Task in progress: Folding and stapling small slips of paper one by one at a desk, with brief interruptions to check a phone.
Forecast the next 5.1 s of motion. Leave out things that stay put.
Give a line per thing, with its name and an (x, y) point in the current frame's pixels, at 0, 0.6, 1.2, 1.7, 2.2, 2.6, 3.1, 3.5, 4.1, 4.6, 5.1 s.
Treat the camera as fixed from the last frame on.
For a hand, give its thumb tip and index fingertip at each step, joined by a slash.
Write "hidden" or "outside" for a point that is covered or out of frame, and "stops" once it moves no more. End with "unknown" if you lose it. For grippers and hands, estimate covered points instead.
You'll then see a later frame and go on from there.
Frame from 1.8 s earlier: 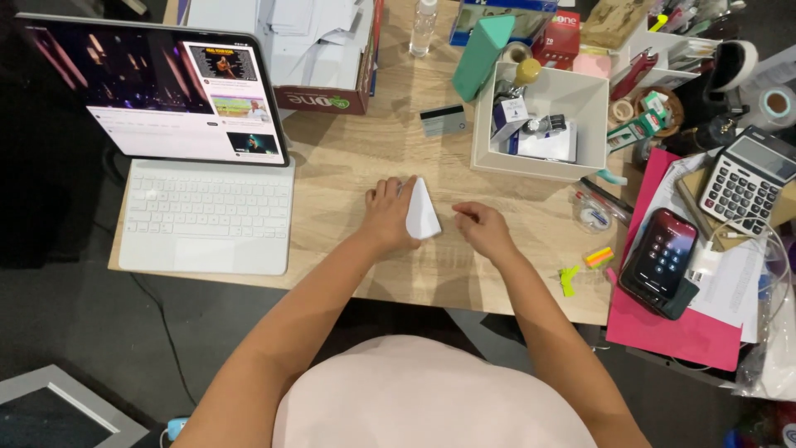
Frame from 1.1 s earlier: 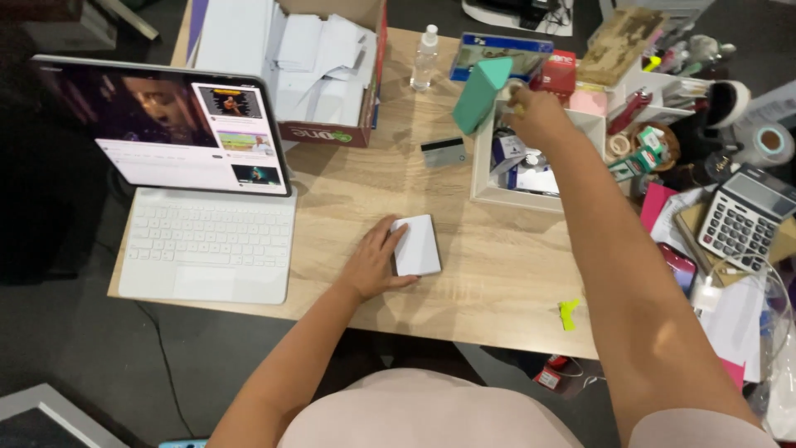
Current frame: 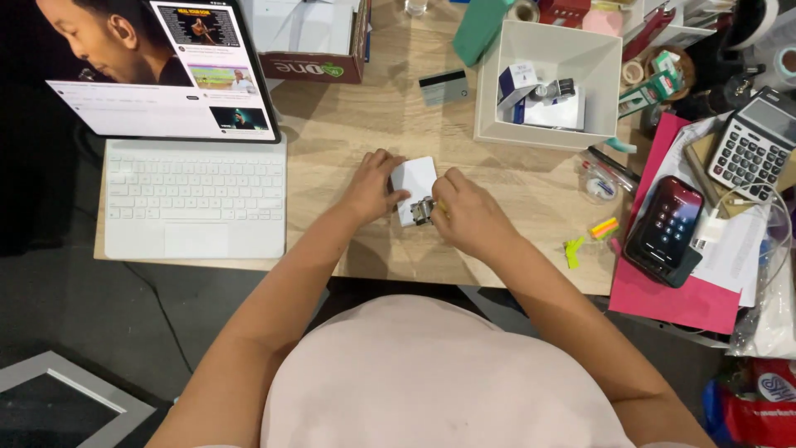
metal date stamp with yellow knob: (425, 209) (419, 208) (489, 188) (463, 196) (422, 209) (425, 204) (474, 195) (482, 202) (443, 210) (499, 187) (527, 184)
white paper slip: (415, 185) (415, 185) (421, 189) (408, 174) (356, 161) (345, 118) (350, 144) stops
white paper slip: hidden hidden hidden hidden (417, 185) (417, 185) (417, 185) (429, 187) (414, 186) (429, 187) (439, 188)
left hand: (410, 197)/(403, 160) (409, 193)/(404, 160) (408, 193)/(411, 161) (395, 160)/(401, 146) (345, 139)/(344, 141) (346, 136)/(348, 138) (422, 219)/(409, 157) (416, 198)/(415, 163) (399, 165)/(397, 165) (413, 172)/(408, 175) (412, 169)/(409, 172)
right hand: (438, 208)/(440, 199) (429, 206)/(435, 205) (507, 181)/(510, 177) (474, 197)/(478, 189) (439, 209)/(438, 206) (435, 212)/(437, 214) (492, 193)/(494, 189) (498, 201)/(500, 196) (459, 210)/(459, 205) (514, 185)/(516, 180) (466, 189)/(475, 164)

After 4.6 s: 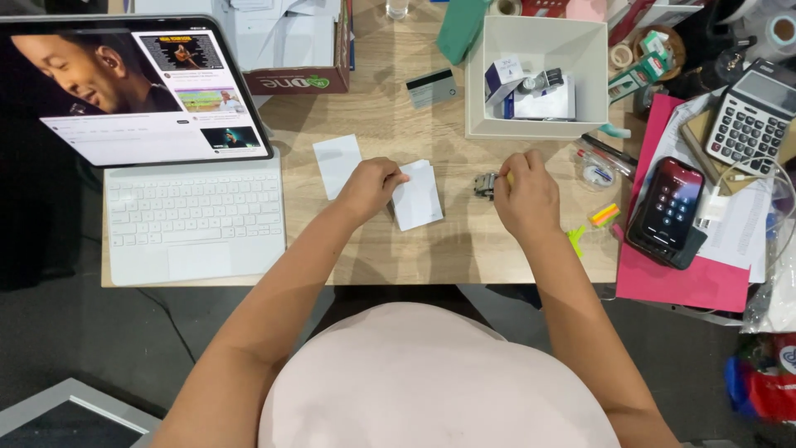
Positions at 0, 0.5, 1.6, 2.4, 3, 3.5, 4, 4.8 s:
metal date stamp with yellow knob: (489, 185) (514, 181) (514, 181) (477, 190) (413, 207) (424, 210) (412, 216) (474, 203)
white paper slip: (417, 193) (423, 194) (416, 189) (340, 170) (327, 178) stops
white paper slip: hidden hidden hidden (413, 190) (411, 189) (401, 169) (365, 153) (339, 178)
left hand: (404, 177)/(400, 180) (402, 174)/(400, 177) (399, 196)/(411, 163) (348, 203)/(343, 183) (402, 190)/(401, 164) (386, 159)/(388, 146) (352, 146)/(352, 134) (407, 194)/(401, 166)
right hand: (505, 181)/(507, 176) (457, 190)/(463, 165) (425, 187)/(427, 182) (478, 173)/(494, 181) (418, 194)/(434, 205) (431, 182)/(449, 195) (416, 190)/(434, 202) (484, 177)/(495, 197)

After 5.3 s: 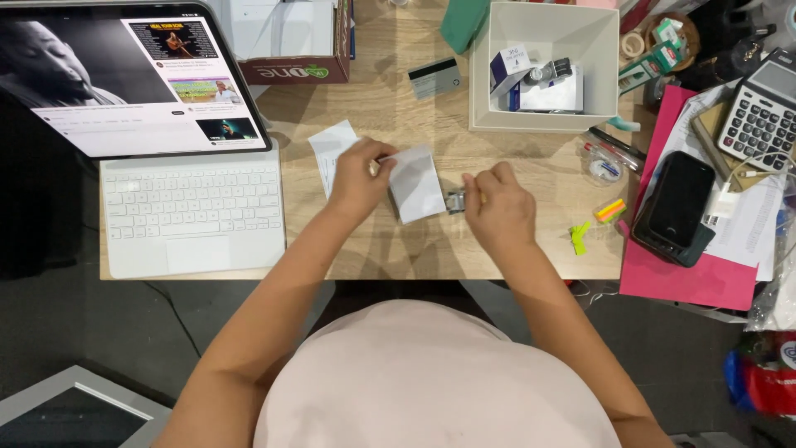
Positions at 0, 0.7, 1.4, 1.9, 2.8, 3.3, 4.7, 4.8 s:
metal date stamp with yellow knob: (458, 200) (427, 204) (476, 208) (469, 209) (418, 211) (481, 204) (505, 202) (505, 202)
white paper slip: (413, 177) (340, 179) (340, 179) (340, 179) (340, 179) hidden hidden hidden
white paper slip: hidden (413, 185) (421, 186) (421, 187) (329, 165) (336, 178) stops
left hand: (392, 162)/(395, 154) (399, 196)/(389, 166) (406, 186)/(404, 160) (404, 185)/(406, 168) (331, 189)/(333, 185) (416, 201)/(400, 156) (407, 192)/(407, 163) (407, 193)/(409, 162)
right hand: (465, 180)/(478, 195) (436, 181)/(450, 196) (490, 181)/(498, 200) (480, 183)/(490, 200) (421, 183)/(438, 196) (493, 173)/(503, 192) (427, 173)/(431, 163) (427, 171)/(432, 157)

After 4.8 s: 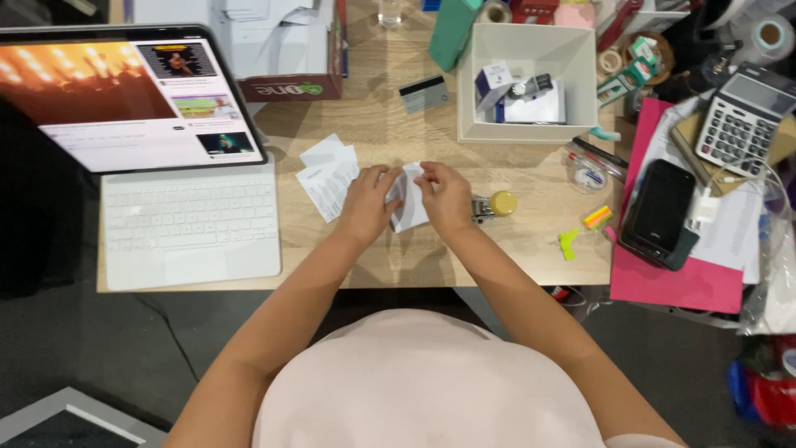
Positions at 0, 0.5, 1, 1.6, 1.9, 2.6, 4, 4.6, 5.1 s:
metal date stamp with yellow knob: (494, 207) (494, 207) (494, 207) (494, 207) (494, 207) (494, 207) (422, 209) (458, 207) (468, 203)
white paper slip: (408, 195) (417, 194) (416, 194) (416, 194) (418, 193) (404, 173) (329, 189) (329, 189) hidden
white paper slip: hidden hidden hidden hidden hidden (415, 204) (406, 192) (352, 166) (324, 188)
left hand: (397, 200)/(399, 170) (398, 200)/(400, 174) (398, 201)/(396, 165) (398, 201)/(398, 168) (398, 199)/(399, 171) (380, 162)/(379, 160) (392, 198)/(390, 174) (345, 169)/(346, 165) (320, 227)/(328, 206)
right hand: (417, 179)/(422, 166) (522, 172)/(519, 154) (652, 195)/(694, 204) (633, 197)/(694, 211) (671, 191)/(697, 209) (586, 197)/(581, 187) (428, 187)/(442, 195) (462, 188)/(474, 199) (679, 225)/(713, 227)

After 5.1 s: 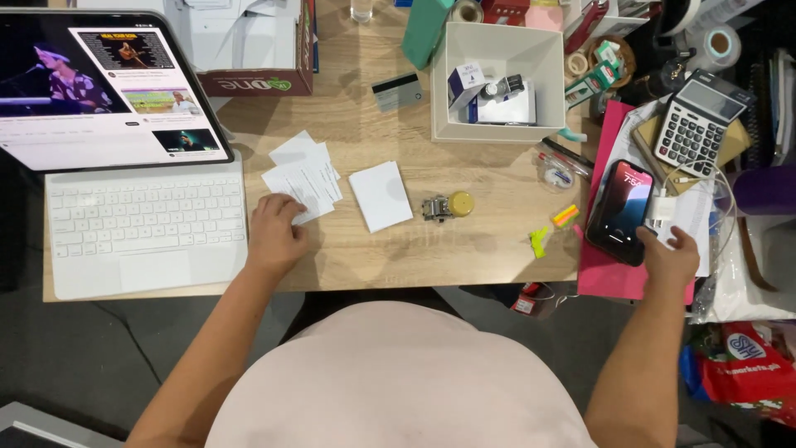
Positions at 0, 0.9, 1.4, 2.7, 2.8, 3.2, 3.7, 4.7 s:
left hand: (294, 231)/(302, 210) (296, 225)/(300, 210) (312, 212)/(305, 200) (312, 215)/(306, 191) stops
right hand: (641, 228)/(672, 230) (639, 219)/(637, 225) (600, 220)/(657, 220) (653, 207)/(650, 218) (652, 207)/(651, 218) (629, 189)/(656, 200) (597, 154)/(642, 134) (626, 217)/(671, 196)

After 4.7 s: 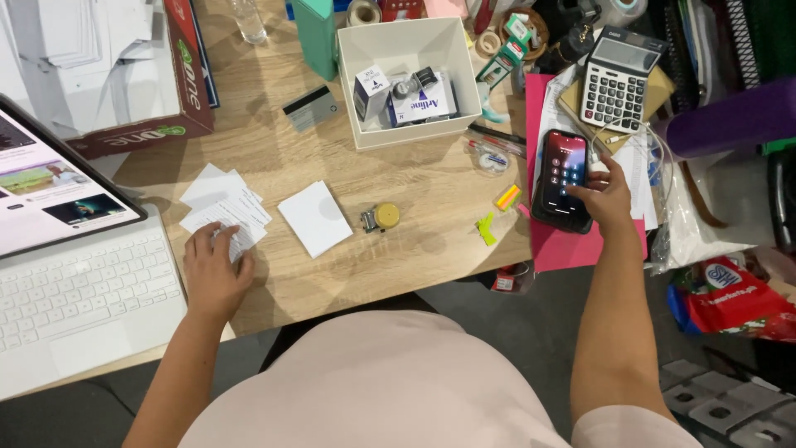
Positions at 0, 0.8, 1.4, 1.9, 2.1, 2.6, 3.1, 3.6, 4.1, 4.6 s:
right hand: (564, 188)/(603, 158) (561, 161)/(599, 150) (587, 191)/(593, 169) (586, 191)/(574, 175) (614, 190)/(599, 180) (600, 176)/(581, 164) (614, 177)/(591, 168) (606, 161)/(582, 152) (603, 176)/(584, 171) (603, 170)/(580, 159)

